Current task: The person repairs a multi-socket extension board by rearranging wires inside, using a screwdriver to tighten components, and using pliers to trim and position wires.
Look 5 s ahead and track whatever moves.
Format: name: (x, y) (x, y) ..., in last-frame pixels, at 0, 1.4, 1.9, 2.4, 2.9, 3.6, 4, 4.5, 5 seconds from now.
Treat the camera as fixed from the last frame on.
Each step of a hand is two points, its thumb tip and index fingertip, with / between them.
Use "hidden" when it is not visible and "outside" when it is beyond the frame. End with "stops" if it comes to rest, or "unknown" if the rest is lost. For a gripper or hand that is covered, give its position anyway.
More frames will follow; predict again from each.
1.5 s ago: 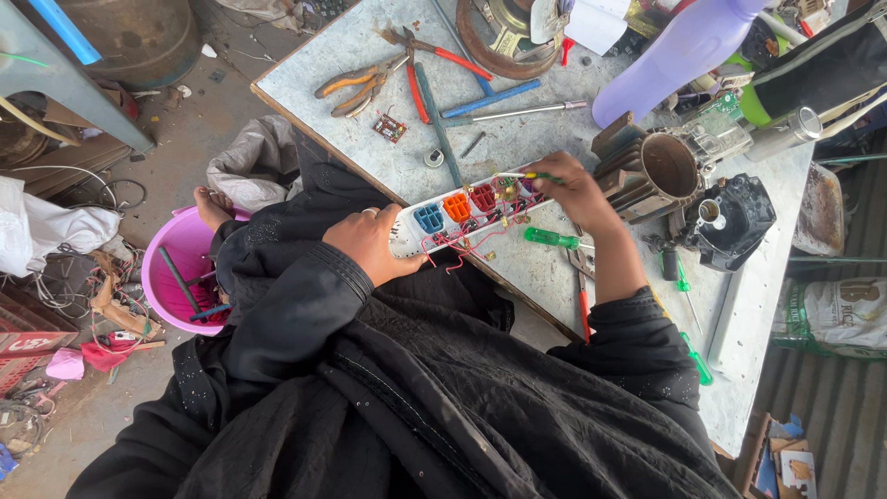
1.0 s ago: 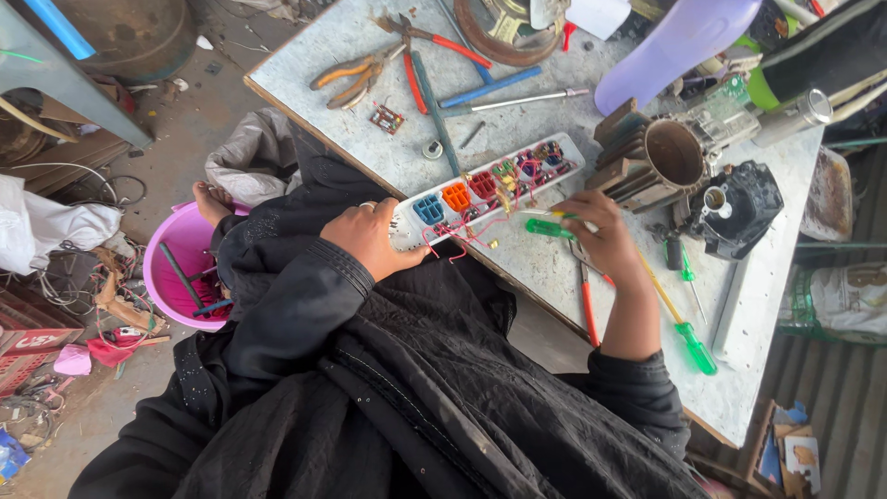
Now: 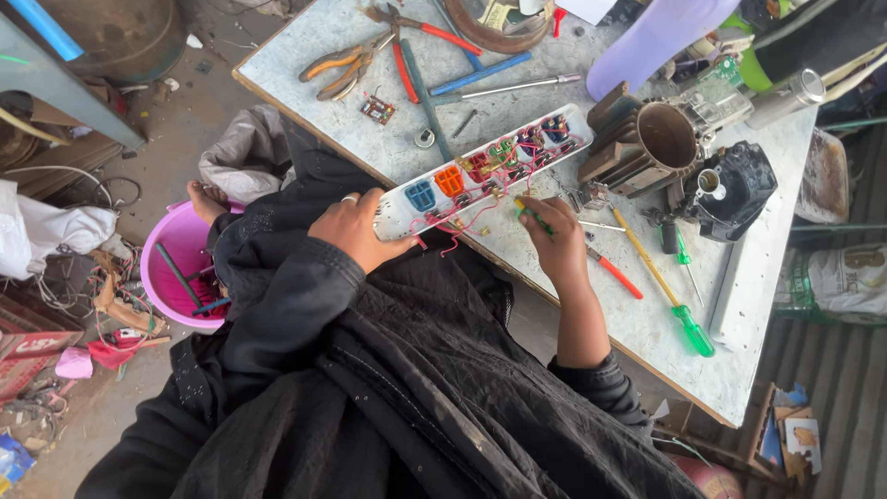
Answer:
white multi-socket extension board: (482, 173) (469, 205) (478, 207) (484, 198) (478, 203) (470, 206) (469, 205) (463, 207) (472, 220)
small green screwdriver with yellow collar: (521, 207) (511, 195) (501, 198) (500, 197) (501, 198) (488, 199) (483, 202) (482, 204) (517, 199)
left hand: (414, 241)/(379, 200) (401, 231)/(403, 259) (426, 258)/(417, 266) (444, 262)/(438, 274) (430, 260)/(424, 272) (423, 266)/(417, 279) (423, 265)/(421, 279) (428, 276)/(417, 283) (423, 277)/(417, 286)
right hand: (522, 219)/(522, 199) (511, 200)/(507, 184) (508, 209)/(500, 193) (501, 215)/(499, 185) (503, 215)/(499, 188) (494, 217)/(490, 190) (492, 218)/(485, 191) (491, 214)/(484, 189) (514, 207)/(517, 183)

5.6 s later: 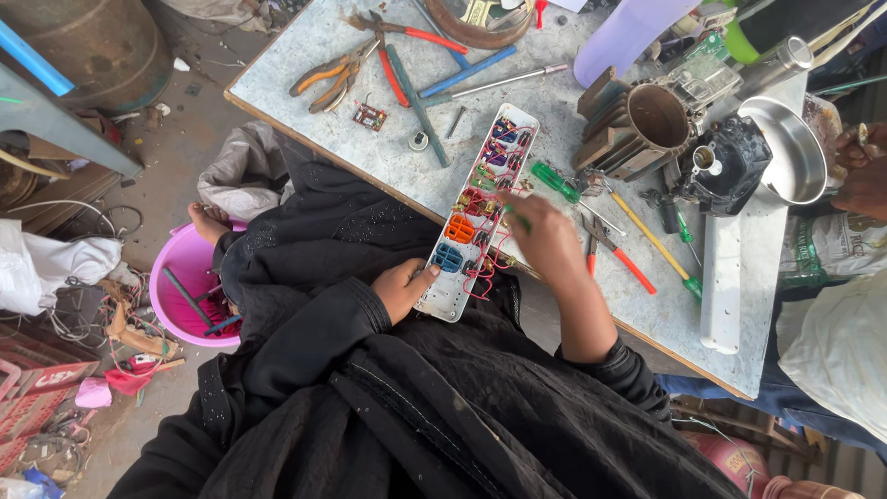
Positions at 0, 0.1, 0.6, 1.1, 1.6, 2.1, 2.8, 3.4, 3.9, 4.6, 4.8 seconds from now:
white multi-socket extension board: (477, 212) (476, 211) (478, 215) (454, 210) stops
small green screwdriver with yellow collar: (506, 208) (496, 208) (525, 183) (530, 162) (527, 151) (521, 148) (529, 160) (524, 192) (528, 209) (515, 212) (512, 207)
left hand: (434, 271)/(431, 276) (435, 270)/(431, 275) (428, 267)/(422, 262) (385, 235)/(385, 241) (385, 228)/(387, 247) (385, 229)/(387, 246) (388, 235)/(382, 249) (386, 239)/(384, 252) (386, 241)/(388, 253) (392, 246)/(394, 262) (393, 248)/(396, 263)
right hand: (504, 217)/(497, 192) (502, 222)/(494, 200) (530, 194)/(528, 175) (545, 164)/(526, 155) (536, 160)/(523, 149) (511, 163)/(513, 149) (525, 168)/(530, 162) (532, 201)/(532, 191) (535, 220)/(524, 198) (521, 221)/(510, 202) (519, 214)/(504, 196)

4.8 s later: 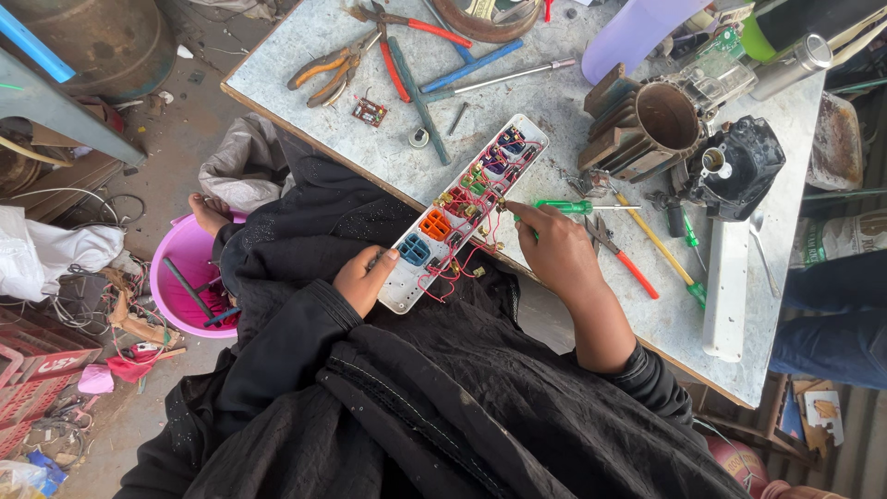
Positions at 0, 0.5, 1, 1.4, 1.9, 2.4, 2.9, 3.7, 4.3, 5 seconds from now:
small green screwdriver with yellow collar: (516, 216) (512, 217) (508, 211) (505, 206) (501, 200) (514, 229) (522, 218) (523, 216) (533, 183) (545, 191)
left hand: (393, 253)/(396, 267) (395, 255)/(397, 266) (412, 263)/(409, 266) (406, 262)/(407, 268) (404, 270)/(402, 278) (408, 264)/(403, 272) (407, 264)/(408, 244) (404, 264)/(407, 249) (398, 257)/(409, 267) (402, 268)/(404, 259)
right hand: (523, 223)/(509, 204) (520, 222)/(507, 204) (515, 231)/(510, 198) (497, 235)/(492, 195) (503, 216)/(503, 182) (518, 236)/(507, 211) (527, 224)/(514, 203) (526, 222)/(514, 201) (545, 197)/(533, 176) (528, 213)/(546, 205)

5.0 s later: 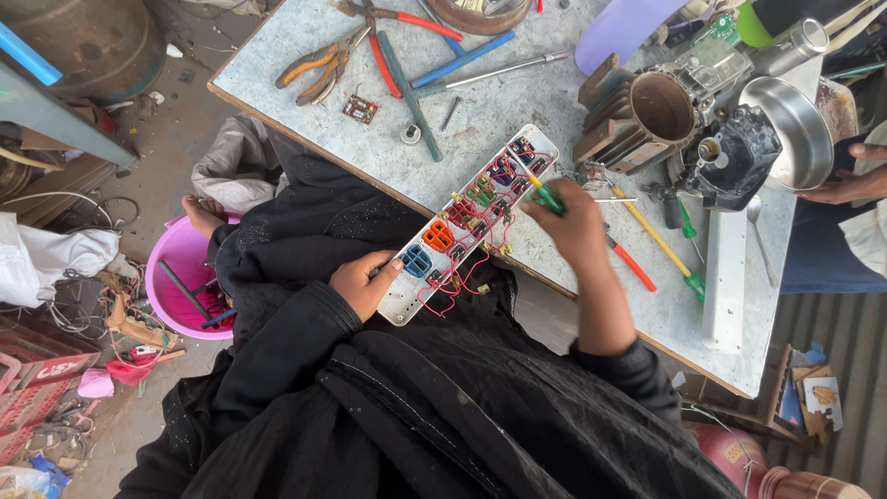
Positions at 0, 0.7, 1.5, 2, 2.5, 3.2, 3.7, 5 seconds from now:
white multi-socket extension board: (466, 225) (465, 221) (460, 218) (440, 196) (446, 203) (446, 209) (443, 212) (448, 205)
small green screwdriver with yellow collar: (538, 186) (469, 188) (457, 185) (507, 165) (476, 187) (506, 183) (515, 166) hidden
left hand: (397, 266)/(399, 257) (400, 264)/(398, 256) (395, 256)/(392, 252) (382, 248)/(381, 250) (382, 249)/(379, 255) (380, 256)/(379, 254) (375, 259)/(374, 258) (399, 268)/(394, 262)
right hand: (522, 208)/(540, 200) (481, 206)/(487, 189) (472, 197)/(463, 180) (505, 178)/(518, 168) (476, 205)/(485, 183) (509, 198)/(504, 175) (514, 178)/(516, 163) (479, 189)/(476, 161)

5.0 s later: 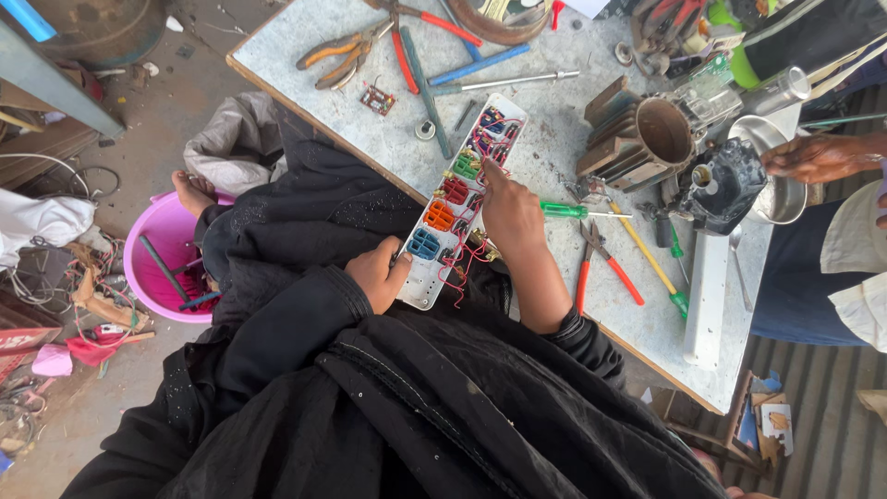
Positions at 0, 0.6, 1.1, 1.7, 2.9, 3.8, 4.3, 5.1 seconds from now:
white multi-socket extension board: (460, 202) (463, 209) (459, 205) (457, 206) (455, 203) (476, 193) (478, 199) (461, 186)
small green screwdriver with yellow collar: hidden (502, 168) (534, 191) (533, 190) (531, 173) (571, 169) stops
left hand: (408, 260)/(402, 254) (399, 256)/(408, 267) (396, 253)/(392, 255) (399, 254)/(395, 255) (396, 253)/(388, 257) (413, 248)/(404, 259) (414, 251)/(405, 261) (396, 247)/(390, 253)
right hand: (492, 189)/(490, 163) (502, 195)/(505, 168) (536, 201)/(534, 176) (535, 194)/(533, 166) (533, 188)/(540, 164) (573, 236)/(588, 204) (611, 266)/(629, 241) (637, 297)/(662, 281)

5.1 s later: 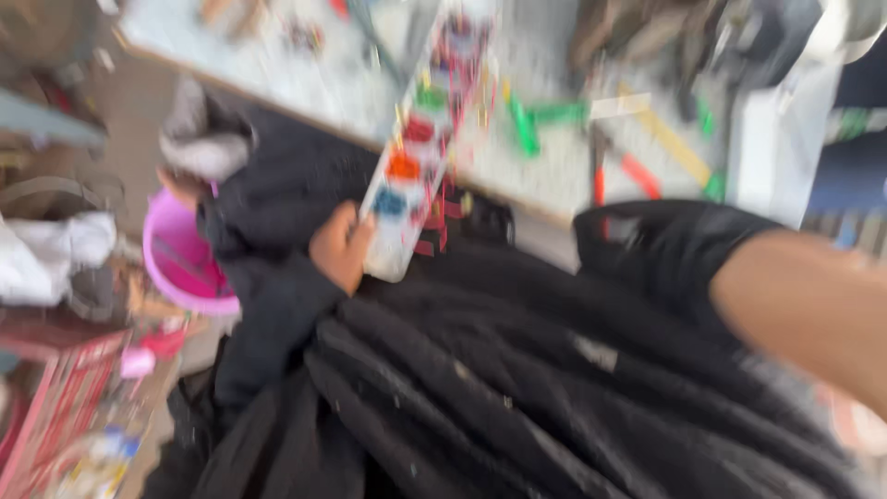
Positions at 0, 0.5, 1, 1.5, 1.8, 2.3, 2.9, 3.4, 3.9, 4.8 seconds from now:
white multi-socket extension board: (428, 139) (437, 187) (431, 166) (431, 169) (433, 167) (426, 161) (431, 176) (418, 172) (419, 171) (400, 182)
small green screwdriver with yellow collar: (511, 100) (502, 141) (458, 126) (446, 135) (448, 135) (448, 116) (487, 126) (487, 139) (474, 104) (468, 82)
left hand: (369, 223)/(367, 229) (384, 252)/(379, 260) (380, 235)/(378, 237) (380, 235)/(376, 242) (380, 234)/(378, 239) (379, 231)/(379, 233) (371, 234)/(374, 239) (359, 239)/(358, 243) (356, 238)/(358, 234) (333, 233)/(341, 236)
right hand: (664, 223)/(693, 198) (514, 164)/(523, 130) (494, 136)/(485, 109) (492, 136)/(482, 116) (494, 138)/(482, 115) (483, 122)/(478, 103) (517, 133)/(516, 113) (524, 153)/(520, 123) (503, 122)/(497, 97) (467, 99)/(467, 85)

